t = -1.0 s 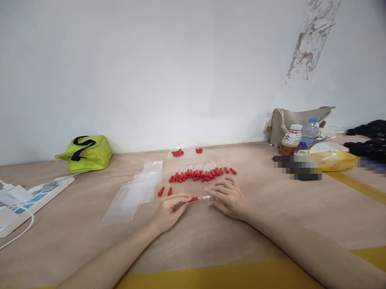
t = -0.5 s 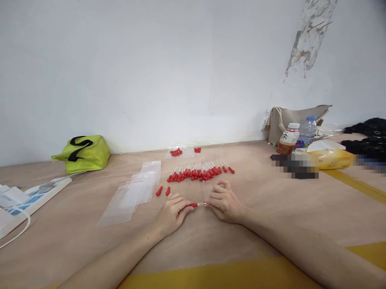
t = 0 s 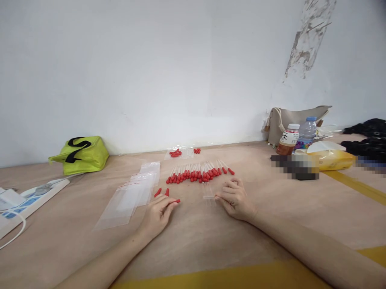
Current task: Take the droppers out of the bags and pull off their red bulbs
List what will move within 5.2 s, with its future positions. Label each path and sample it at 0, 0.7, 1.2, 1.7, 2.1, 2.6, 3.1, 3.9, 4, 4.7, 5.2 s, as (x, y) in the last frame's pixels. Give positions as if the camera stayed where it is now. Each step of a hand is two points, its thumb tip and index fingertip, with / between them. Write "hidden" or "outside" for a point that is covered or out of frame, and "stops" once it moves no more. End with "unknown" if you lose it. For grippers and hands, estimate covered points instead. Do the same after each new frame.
red rubber bulb: (177, 201) (160, 191) (158, 195) (158, 193) (157, 193) (156, 194) (154, 194) (154, 194) (154, 194) hidden hidden
red rubber bulb: hidden hidden hidden hidden hidden (183, 169) (192, 205) (194, 211) (194, 211) (167, 182) (156, 185)
clear glass dropper tube: hidden hidden hidden hidden hidden hidden (204, 204) (203, 210) (203, 211) (215, 181) (213, 189)
left hand: (178, 204)/(182, 203) (166, 191)/(165, 186) (161, 195)/(166, 197) (163, 197)/(167, 187) (184, 175)/(181, 172) (181, 172)/(180, 175) (186, 207)/(189, 209) (191, 213)/(192, 215) (190, 214)/(192, 216) (164, 186)/(169, 181) (157, 185)/(154, 183)
right hand: (215, 198)/(213, 200) (216, 189)/(213, 189) (211, 196)/(212, 192) (211, 196)/(213, 191) (219, 183)/(222, 192) (220, 182)/(218, 184) (207, 204)/(202, 196) (206, 210)/(204, 208) (207, 210)/(205, 209) (221, 182)/(216, 180) (220, 187)/(221, 193)

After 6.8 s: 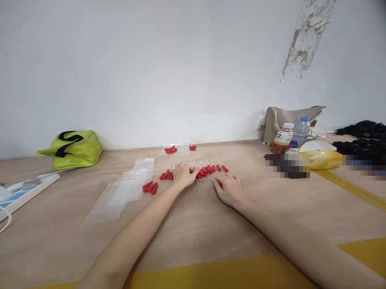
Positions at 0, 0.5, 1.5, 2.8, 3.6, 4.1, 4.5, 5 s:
red rubber bulb: (192, 170) (181, 174) (182, 196) (173, 195) (146, 177) (145, 182) stops
clear glass dropper tube: hidden hidden (197, 192) (211, 177) hidden hidden hidden hidden
left hand: (199, 169)/(194, 176) (190, 171)/(187, 177) (178, 199)/(178, 198) (170, 197)/(175, 195) (149, 180)/(144, 178) (144, 182)/(141, 184) (144, 179)/(142, 180) (182, 172)/(180, 170)
right hand: (215, 179)/(214, 184) (215, 179)/(211, 176) (205, 195)/(203, 185) (213, 177)/(210, 177) (222, 174)/(221, 174) (218, 180)/(221, 186) (219, 178)/(221, 186) (220, 175)/(220, 181)

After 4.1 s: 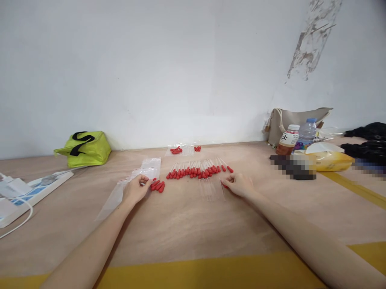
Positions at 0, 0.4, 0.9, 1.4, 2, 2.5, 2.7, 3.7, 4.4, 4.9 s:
red rubber bulb: hidden hidden hidden (176, 170) (190, 195) (190, 196) (190, 198) (170, 174) (154, 181) hidden
clear glass dropper tube: hidden hidden hidden hidden (202, 194) (200, 196) (199, 197) (215, 176) (210, 187) hidden
left hand: (152, 180)/(148, 182) (152, 178)/(150, 178) (188, 171)/(186, 170) (182, 168)/(180, 172) (184, 196)/(187, 195) (191, 202)/(194, 191) (192, 203)/(195, 195) (169, 184)/(173, 177) (155, 181)/(151, 180) (171, 170)/(167, 169)
right hand: (223, 180)/(226, 186) (224, 178)/(226, 186) (225, 175)/(225, 181) (225, 175)/(223, 180) (207, 196)/(202, 187) (205, 199)/(199, 193) (204, 201)/(197, 195) (220, 178)/(214, 177) (215, 186)/(211, 182) (220, 179)/(216, 180)

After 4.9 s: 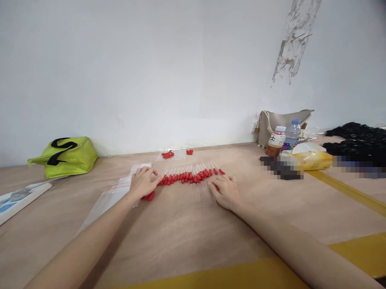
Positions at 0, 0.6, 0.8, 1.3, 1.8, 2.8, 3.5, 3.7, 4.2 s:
red rubber bulb: hidden (161, 175) (157, 180) (183, 199) (184, 205) (140, 180) (141, 190) hidden hidden
clear glass dropper tube: hidden hidden hidden (193, 198) (193, 204) (197, 190) hidden hidden hidden
left hand: (162, 176)/(157, 176) (161, 173)/(157, 180) (160, 180)/(160, 184) (179, 202)/(179, 205) (184, 208)/(185, 207) (139, 183)/(135, 178) (143, 183)/(142, 184) (156, 182)/(152, 183) (158, 174)/(153, 179)
right hand: (212, 183)/(208, 185) (220, 179)/(217, 181) (218, 176)/(217, 172) (197, 201)/(192, 194) (197, 204)/(197, 204) (200, 188)/(198, 191) (193, 206)/(195, 195) (201, 191)/(201, 190) (218, 174)/(219, 182)

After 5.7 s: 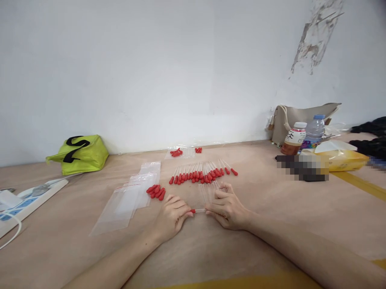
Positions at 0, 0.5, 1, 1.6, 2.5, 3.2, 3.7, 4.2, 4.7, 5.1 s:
red rubber bulb: (192, 211) (149, 175) (156, 182) (156, 187) hidden hidden hidden hidden hidden hidden
clear glass dropper tube: (201, 210) (211, 186) (207, 191) hidden hidden hidden hidden hidden hidden hidden
red rubber bulb: (171, 181) (171, 181) (171, 181) (171, 181) (182, 195) (192, 205) (179, 201) (146, 179) hidden hidden
clear glass dropper tube: hidden hidden hidden hidden (194, 190) (201, 205) (210, 199) (199, 188) hidden hidden
left hand: (189, 212)/(188, 216) (148, 179)/(151, 174) (156, 184)/(152, 180) (155, 180)/(154, 180) (181, 198)/(180, 200) (190, 209)/(193, 206) (179, 203)/(182, 202) (145, 182)/(143, 180) (147, 178)/(147, 178) (183, 180)/(180, 175)
right hand: (212, 210)/(212, 212) (215, 188)/(209, 186) (208, 198)/(207, 194) (209, 195)/(211, 190) (215, 196)/(215, 179) (208, 206)/(206, 206) (219, 200)/(217, 201) (200, 187)/(199, 191) (191, 208)/(200, 201) (212, 194)/(215, 194)

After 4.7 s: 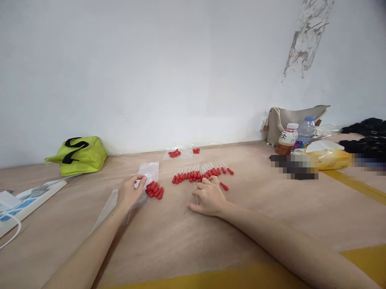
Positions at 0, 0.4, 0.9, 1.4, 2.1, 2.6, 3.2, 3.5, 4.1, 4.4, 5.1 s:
red rubber bulb: (174, 179) (176, 178) (178, 177) (187, 202) (187, 204) (188, 209) (174, 191) (151, 168) (148, 182) hidden hidden
clear glass dropper tube: hidden hidden hidden (202, 200) (195, 203) (197, 208) (204, 184) (199, 182) hidden hidden hidden
left hand: (146, 178)/(146, 178) (181, 180)/(178, 175) (184, 175)/(180, 177) (185, 206)/(184, 206) (188, 206)/(190, 204) (187, 210)/(188, 212) (170, 196)/(175, 189) (151, 170)/(150, 168) (155, 181)/(151, 181) (154, 175)/(149, 181) (181, 173)/(176, 178)
right hand: (189, 206)/(197, 199) (208, 192)/(212, 193) (220, 188)/(223, 194) (206, 200)/(203, 181) (200, 203)/(198, 203) (203, 207)/(203, 209) (211, 185)/(209, 185) (201, 182)/(200, 185) (188, 205)/(196, 200) (187, 206)/(197, 200) (223, 184)/(224, 187)

